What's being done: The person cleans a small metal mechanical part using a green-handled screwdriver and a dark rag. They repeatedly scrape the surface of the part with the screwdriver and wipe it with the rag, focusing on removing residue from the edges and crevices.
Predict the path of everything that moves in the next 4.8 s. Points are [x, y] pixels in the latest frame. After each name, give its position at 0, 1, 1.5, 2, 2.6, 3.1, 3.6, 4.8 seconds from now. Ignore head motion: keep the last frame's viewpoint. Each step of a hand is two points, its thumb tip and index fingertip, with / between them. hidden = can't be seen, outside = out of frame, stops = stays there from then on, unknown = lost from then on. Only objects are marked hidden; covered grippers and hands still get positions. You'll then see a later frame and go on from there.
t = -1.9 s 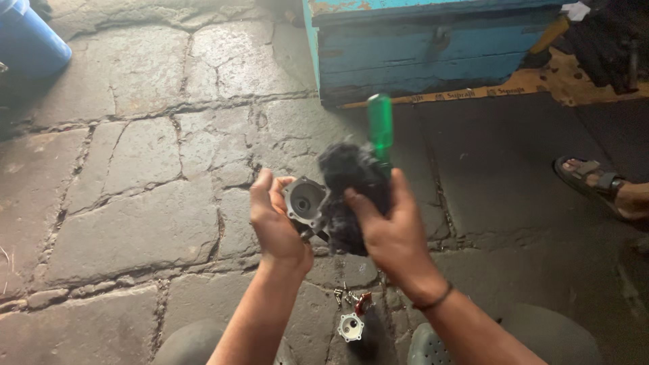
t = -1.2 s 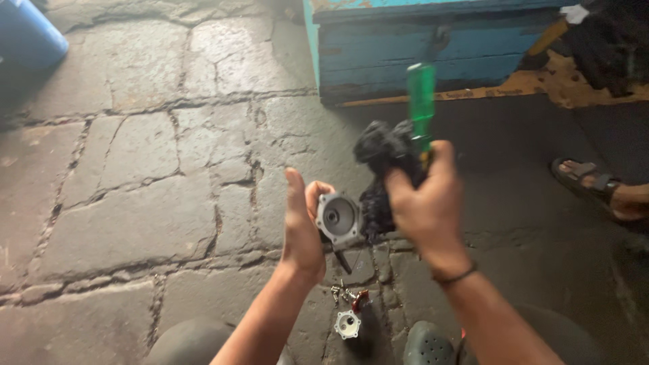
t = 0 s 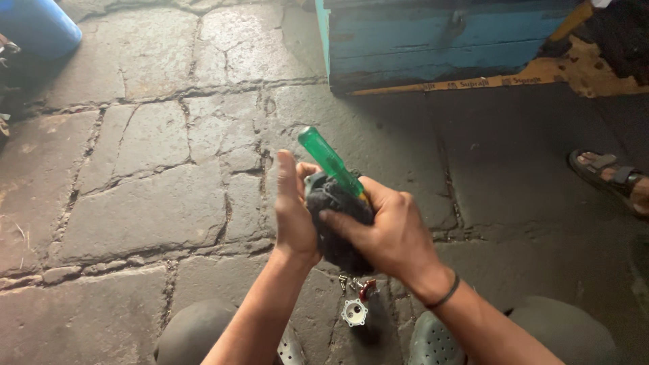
small metal pump housing: [312, 187] [325, 184] [311, 192] [304, 192] [309, 192] [313, 190] [322, 197] [338, 202]
dark rag: [341, 221] [376, 230] [428, 185] [411, 194] [350, 244] [351, 212] [365, 227] [349, 245]
green-handled screwdriver: [355, 189] [380, 189] [488, 158] [458, 163] [364, 203] [371, 169] [387, 183] [491, 159]
left hand: [275, 156]/[315, 173] [304, 173]/[321, 180] [263, 146]/[308, 162] [280, 172]/[312, 170] [291, 176]/[320, 167] [301, 181]/[327, 178] [303, 174]/[325, 168] [317, 157]/[344, 190]
right hand: [323, 219]/[340, 209] [379, 203]/[360, 215] [457, 151]/[442, 178] [413, 180]/[415, 165] [345, 227]/[346, 202] [335, 196]/[352, 188] [366, 184]/[377, 186] [433, 159]/[417, 161]

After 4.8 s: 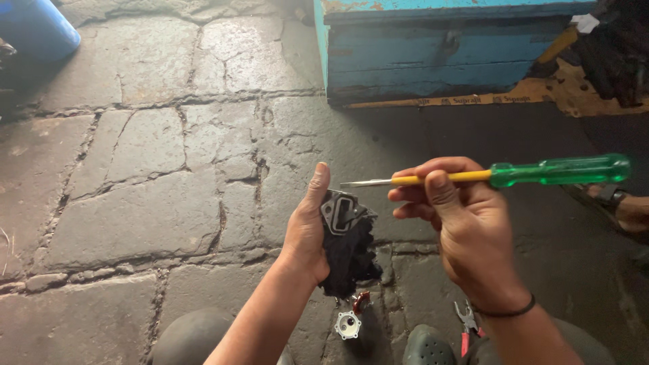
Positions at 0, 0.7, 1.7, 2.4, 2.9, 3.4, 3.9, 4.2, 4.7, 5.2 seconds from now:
small metal pump housing: [340, 212] [342, 218] [339, 221] [341, 221] [341, 214] [350, 191] [348, 188] [351, 187] [347, 184] [350, 181]
dark rag: [350, 255] [349, 264] [346, 266] [344, 266] [347, 261] [352, 253] [354, 253] [359, 254] [366, 246] [364, 245]
green-handled screwdriver: [494, 175] [484, 170] [484, 172] [489, 170] [497, 171] [521, 173] [485, 179] [496, 175] [481, 197] [470, 206]
left hand: [320, 166]/[346, 200] [329, 169]/[342, 203] [325, 171]/[339, 207] [327, 171]/[344, 207] [309, 172]/[344, 181] [326, 177]/[355, 190] [331, 189]/[337, 188] [341, 188]/[366, 195] [346, 193]/[346, 186] [351, 198]/[356, 181]
right hand: [438, 173]/[420, 174] [431, 172]/[419, 172] [430, 174]/[420, 172] [433, 172]/[422, 173] [449, 164]/[438, 165] [454, 163]/[454, 157] [418, 176]/[418, 172] [428, 172]/[427, 169] [404, 191]/[406, 183] [396, 197]/[401, 185]

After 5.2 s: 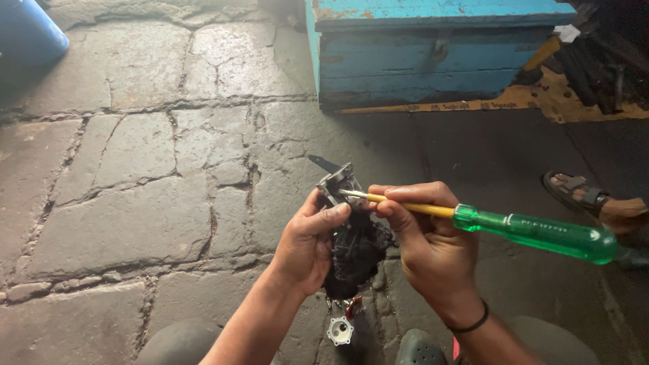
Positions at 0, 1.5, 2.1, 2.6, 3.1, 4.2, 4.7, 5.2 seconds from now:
small metal pump housing: [342, 190] [347, 197] [340, 202] [338, 204] [333, 203] [339, 203] [338, 202] [344, 201]
dark rag: [356, 253] [349, 262] [348, 266] [347, 266] [346, 261] [353, 261] [349, 267] [351, 267]
green-handled screwdriver: [458, 216] [496, 181] [506, 189] [524, 191] [506, 193] [507, 196] [504, 202] [477, 216]
left hand: [343, 207]/[347, 190] [350, 211]/[354, 197] [363, 214]/[355, 205] [364, 213]/[348, 207] [361, 214]/[344, 199] [368, 216]/[351, 198] [360, 208]/[351, 203] [357, 203]/[357, 209]
right hand: [387, 207]/[392, 195] [418, 181]/[416, 177] [430, 177]/[436, 174] [443, 177]/[450, 172] [432, 180]/[438, 176] [427, 182]/[435, 177] [426, 187]/[434, 184] [402, 198]/[415, 193]

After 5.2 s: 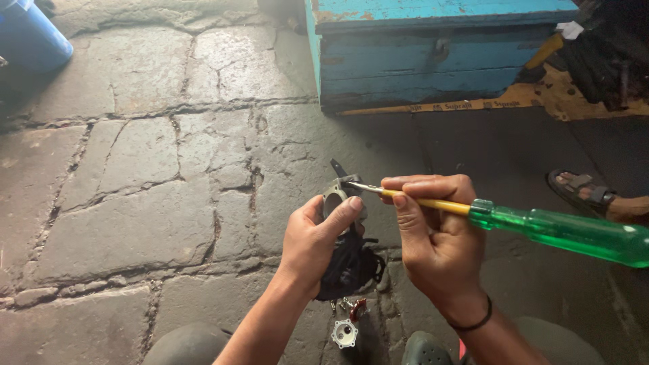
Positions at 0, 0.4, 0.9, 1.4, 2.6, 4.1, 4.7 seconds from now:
small metal pump housing: [343, 200] [351, 200] [351, 202] [349, 204] [343, 203] [273, 193] [278, 181]
dark rag: [351, 266] [351, 272] [348, 274] [346, 275] [345, 281] [319, 240] [324, 238]
green-handled screwdriver: [475, 212] [470, 210] [465, 213] [473, 199] [527, 180] [456, 214] [466, 192]
left hand: [355, 201]/[356, 208] [345, 204]/[359, 207] [326, 188]/[360, 206] [326, 188]/[363, 213] [317, 190]/[359, 220] [256, 180]/[283, 189] [273, 184]/[297, 185]
right hand: [399, 195]/[412, 190] [396, 198]/[409, 191] [394, 200]/[406, 194] [402, 191]/[411, 186] [455, 168]/[458, 165] [387, 213]/[388, 211] [427, 189]/[419, 184]

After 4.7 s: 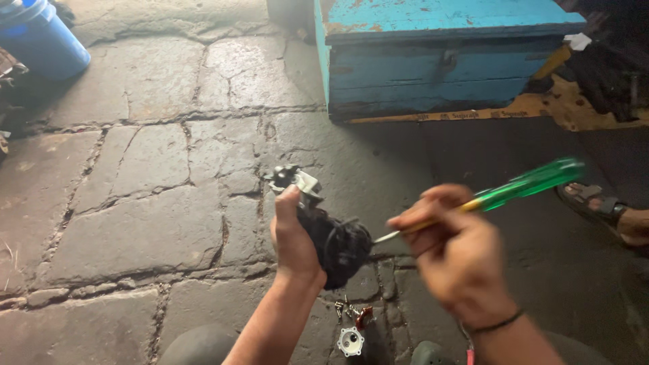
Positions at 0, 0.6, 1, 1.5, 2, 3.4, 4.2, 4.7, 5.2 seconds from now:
small metal pump housing: [295, 187] [316, 188] [371, 232] [367, 235] [372, 237] [363, 235] [362, 235] [365, 242] [339, 213]
dark rag: [338, 244] [344, 254] [398, 207] [400, 218] [398, 205] [420, 211] [407, 214] [403, 210] [460, 202]
green-handled screwdriver: [481, 203] [381, 241] [441, 196] [436, 209] [433, 201] [467, 199] [444, 206] [439, 203] [525, 170]
left hand: [291, 189]/[313, 192] [290, 198]/[329, 193] [391, 251]/[381, 235] [385, 249]/[371, 241] [393, 252]/[367, 244] [390, 253]/[357, 233] [389, 251]/[361, 240] [390, 258]/[355, 241] [310, 207]/[359, 226]
right hand: [442, 199]/[434, 193] [339, 263]/[345, 247] [400, 218]/[393, 192] [392, 228]/[381, 220] [390, 208]/[379, 206] [426, 207]/[418, 196] [404, 220]/[398, 203] [397, 215]/[388, 206] [501, 185]/[472, 175]

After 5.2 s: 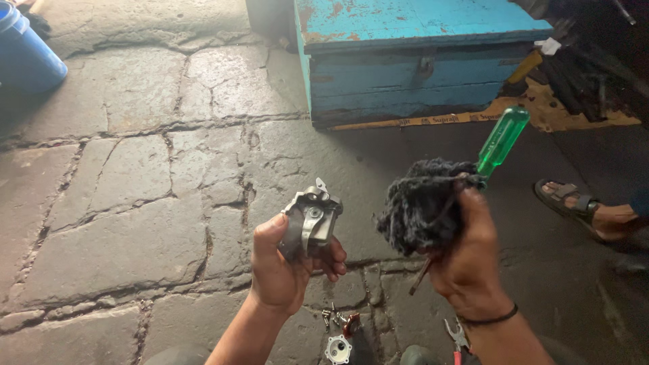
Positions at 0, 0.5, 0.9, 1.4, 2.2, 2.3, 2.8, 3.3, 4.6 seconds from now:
small metal pump housing: [309, 223] [304, 223] [311, 226] [339, 240] [319, 233] [319, 232] [299, 229] [310, 240] [307, 232]
dark rag: [426, 206] [408, 220] [379, 231] [382, 235] [344, 281] [345, 280] [380, 244] [349, 269] [346, 269]
green-handled screwdriver: [483, 172] [458, 193] [414, 201] [402, 212] [345, 272] [345, 267] [417, 216] [360, 227] [447, 211]
left hand: [279, 219]/[330, 235] [270, 212]/[334, 246] [276, 210]/[316, 261] [298, 209]/[338, 222] [316, 227]/[325, 221] [317, 228]/[319, 219] [288, 212]/[302, 195] [289, 221]/[333, 213] [292, 229]/[319, 199]
right hand: [462, 188]/[436, 179] [413, 204]/[415, 187] [383, 216]/[377, 200] [366, 243]/[373, 212] [336, 275]/[332, 244] [332, 282]/[329, 249] [372, 236]/[380, 211] [354, 235]/[344, 224] [409, 211]/[405, 208]

